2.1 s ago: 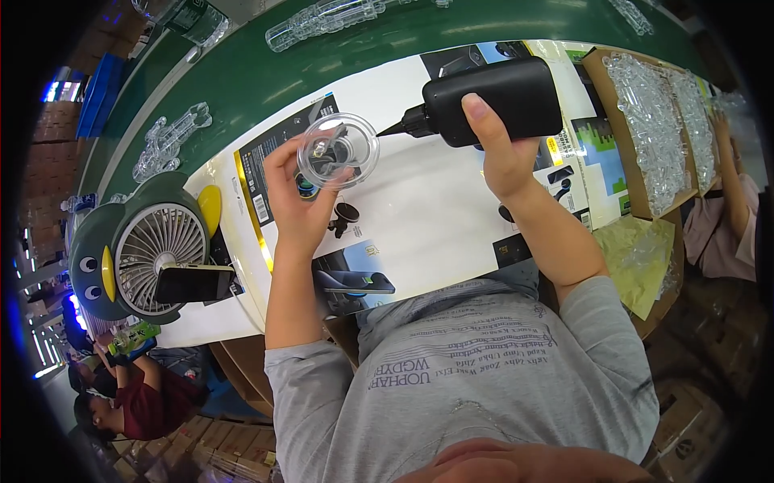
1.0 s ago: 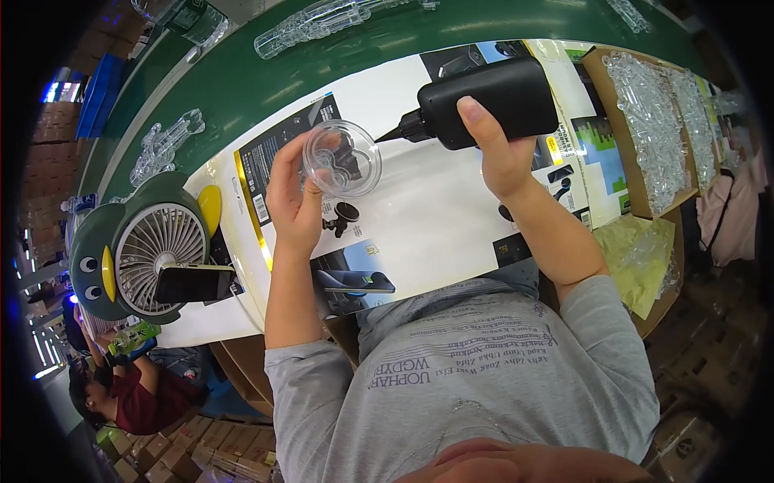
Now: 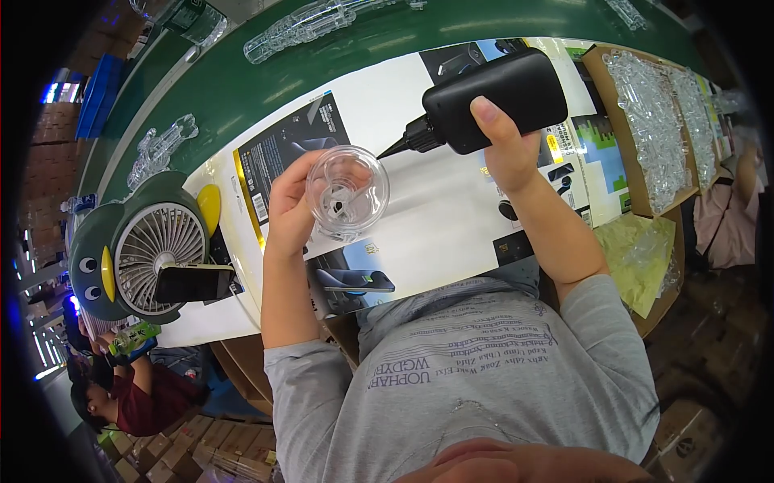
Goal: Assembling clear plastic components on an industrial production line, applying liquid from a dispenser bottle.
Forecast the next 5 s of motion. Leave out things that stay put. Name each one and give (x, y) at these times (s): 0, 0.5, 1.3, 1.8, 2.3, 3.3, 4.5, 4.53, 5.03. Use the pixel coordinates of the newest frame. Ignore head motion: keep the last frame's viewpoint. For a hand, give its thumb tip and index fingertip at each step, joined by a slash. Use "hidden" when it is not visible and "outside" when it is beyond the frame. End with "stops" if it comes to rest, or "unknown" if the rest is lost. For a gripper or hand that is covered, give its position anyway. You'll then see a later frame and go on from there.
black dispenser bottle: (493, 103) (490, 109) (485, 121) (479, 125) (475, 87) (415, 93) stops
clear plastic funnel-shaped part: (345, 196) (344, 214) (353, 238) (361, 244) (365, 240) (342, 154) (634, 7) (633, 7) outside
clear plastic body with side tubes: (625, 12) (625, 12) (625, 12) (625, 12) (625, 12) (625, 12) outside outside outside
left hand: (323, 182)/(340, 153) (325, 194)/(353, 173) (349, 214)/(378, 208) (360, 213)/(387, 219) (366, 208)/(394, 214) (320, 171)/(296, 126) (328, 146)/(341, 145) (327, 147)/(340, 146) (340, 138)/(354, 138)
right hand: (471, 105)/(470, 86) (465, 126)/(464, 88) (460, 136)/(460, 113) (453, 149)/(443, 101) (449, 97)/(449, 69) (365, 184)/(356, 129) outside outside outside

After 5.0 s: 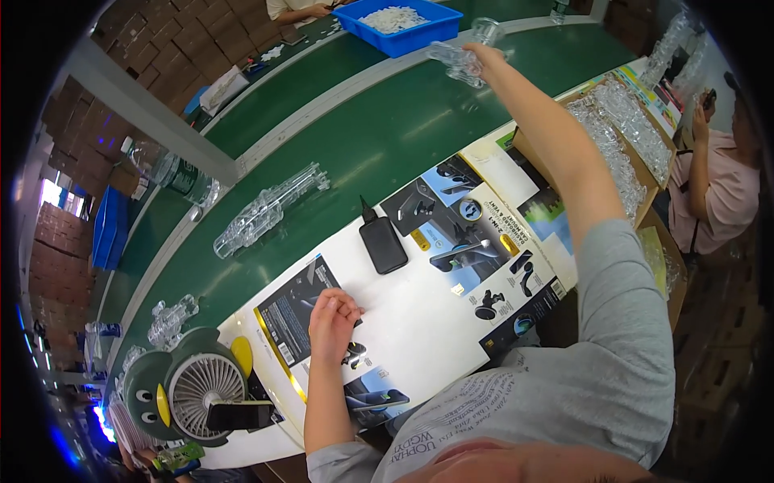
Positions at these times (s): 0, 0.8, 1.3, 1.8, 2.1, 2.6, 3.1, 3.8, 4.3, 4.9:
clear plastic funnel-shaped part: (487, 36) (356, 365) (369, 332) (376, 346) (376, 347) (375, 346) (379, 346) (400, 353) (396, 347) (394, 342)
clear plastic body with side tubes: (460, 60) (312, 310) (280, 323) (293, 332) (292, 333) (288, 336) (294, 337) (290, 427) (292, 398) (295, 396)
left hand: (332, 299)/(342, 295) (265, 304)/(286, 282) (225, 331)/(237, 302) (229, 331)/(241, 300) (228, 333)/(238, 301) (234, 336)/(232, 304) (238, 335)/(239, 306) (306, 441)/(241, 376) (282, 389)/(231, 338) (285, 396)/(236, 346)
right hand: (462, 44)/(468, 48) (383, 333)/(346, 339) (385, 359)/(360, 331) (387, 364)/(364, 347) (391, 368)/(366, 349) (382, 362)/(365, 351) (384, 363)/(373, 352) (409, 373)/(371, 342) (391, 374)/(361, 340) (395, 363)/(368, 336)

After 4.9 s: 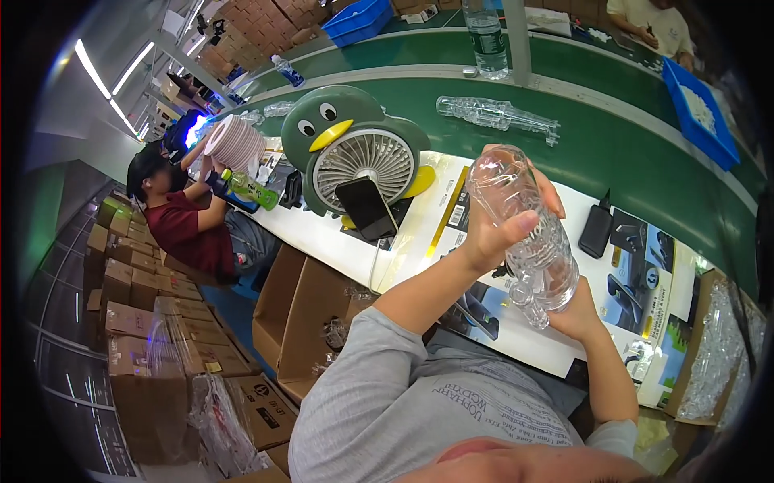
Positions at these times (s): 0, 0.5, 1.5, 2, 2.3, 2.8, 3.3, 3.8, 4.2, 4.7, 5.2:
clear plastic funnel-shaped part: (558, 291) (553, 278) (682, 190) (680, 195) (678, 196) (661, 200) stops
clear plastic body with side tubes: (524, 229) (521, 220) (646, 167) (648, 172) (647, 173) (616, 175) stops
left hand: (534, 219)/(525, 157) (512, 194)/(513, 142) (521, 206)/(525, 198) (528, 209)/(534, 202) (532, 209)/(537, 202) (397, 188)/(381, 169) (385, 193)/(376, 172) (354, 229)/(341, 219) (369, 221)/(366, 219) (358, 220)/(361, 217) (379, 228)/(362, 214)
right hand: (535, 304)/(541, 269) (533, 299)/(547, 258) (683, 206)/(682, 174) (687, 198)/(681, 179) (689, 205)/(684, 176) (628, 245)/(629, 229) (630, 244)/(631, 228) stops

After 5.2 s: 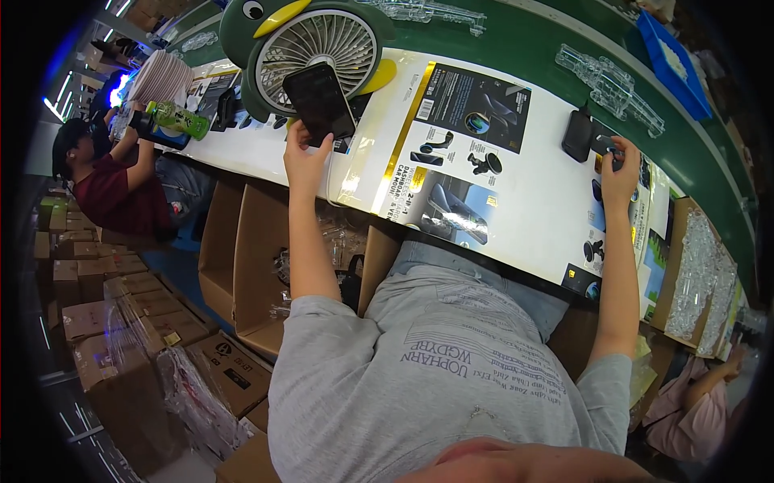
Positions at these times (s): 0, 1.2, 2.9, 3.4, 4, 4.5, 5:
left hand: (329, 134)/(308, 121) (343, 127)/(311, 117) (309, 123)/(307, 120) (330, 124)/(311, 116) (309, 120)/(299, 118) (331, 108)/(303, 111) (300, 116)/(299, 117)

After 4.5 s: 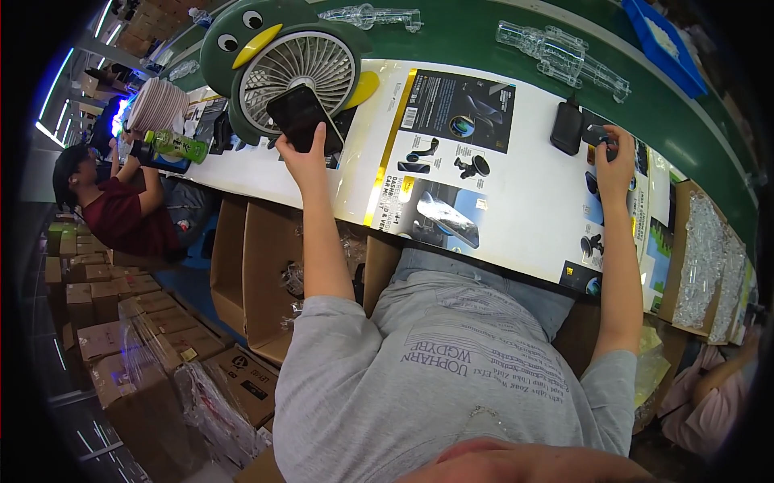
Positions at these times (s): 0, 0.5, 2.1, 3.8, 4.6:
left hand: (320, 125)/(293, 129) (290, 135)/(290, 136) (323, 151)/(303, 135) (315, 142)/(303, 136) (313, 148)/(302, 134)

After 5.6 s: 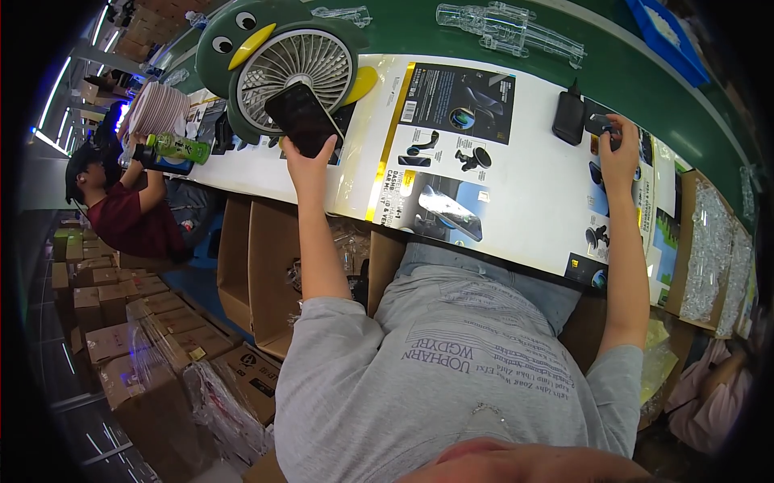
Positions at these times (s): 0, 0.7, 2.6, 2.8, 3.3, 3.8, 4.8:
left hand: (333, 138)/(304, 127) (322, 146)/(303, 134) (325, 141)/(306, 128) (326, 136)/(305, 125) (324, 141)/(304, 128) (319, 148)/(303, 131) (297, 140)/(301, 141)

